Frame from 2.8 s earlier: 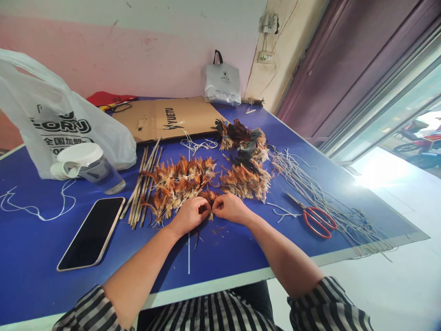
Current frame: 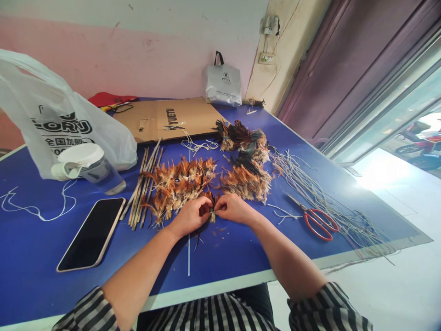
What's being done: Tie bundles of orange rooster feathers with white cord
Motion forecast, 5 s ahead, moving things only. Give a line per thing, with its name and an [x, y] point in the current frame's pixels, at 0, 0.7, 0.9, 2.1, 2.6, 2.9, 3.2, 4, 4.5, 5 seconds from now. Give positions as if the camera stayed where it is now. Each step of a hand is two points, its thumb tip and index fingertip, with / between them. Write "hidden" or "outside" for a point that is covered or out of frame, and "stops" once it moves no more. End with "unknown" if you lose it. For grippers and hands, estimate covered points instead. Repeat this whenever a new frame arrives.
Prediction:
left hand: [210, 214]/[213, 210] [207, 215]/[212, 208] [208, 215]/[212, 208] [208, 215]/[213, 208] [209, 215]/[214, 208] [208, 215]/[209, 214] stops

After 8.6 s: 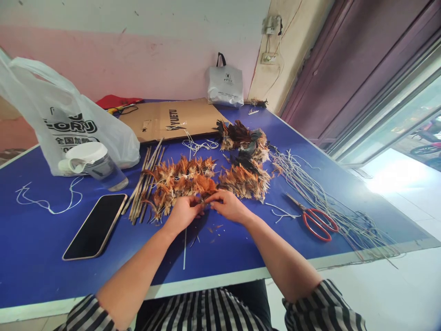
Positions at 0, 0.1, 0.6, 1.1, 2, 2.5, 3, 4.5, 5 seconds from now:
small bundle of orange rooster feathers: [204, 190] [203, 189] [200, 189] [204, 190] [206, 199] stops
right hand: [214, 205]/[205, 204] [213, 203]/[204, 202] [208, 202]/[208, 197] [210, 200]/[208, 202] [210, 203]/[209, 206] [215, 203]/[211, 201] [212, 206]/[209, 206] [213, 206]/[210, 207] [217, 208]/[215, 210]

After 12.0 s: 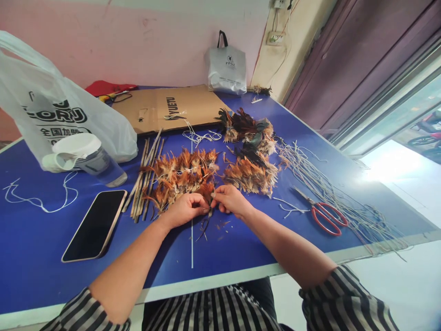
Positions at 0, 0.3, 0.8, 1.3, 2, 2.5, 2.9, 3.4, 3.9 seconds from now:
single brown feather: hidden hidden hidden [221, 202] [221, 195] [218, 196] [220, 196] [223, 192] hidden
right hand: [212, 195]/[214, 200] [214, 198]/[217, 202] [240, 201]/[230, 200] [225, 204]/[223, 203] [224, 186]/[228, 188] [220, 191]/[222, 191] [223, 190]/[224, 189] [228, 195]/[227, 194] [225, 196]/[222, 200]

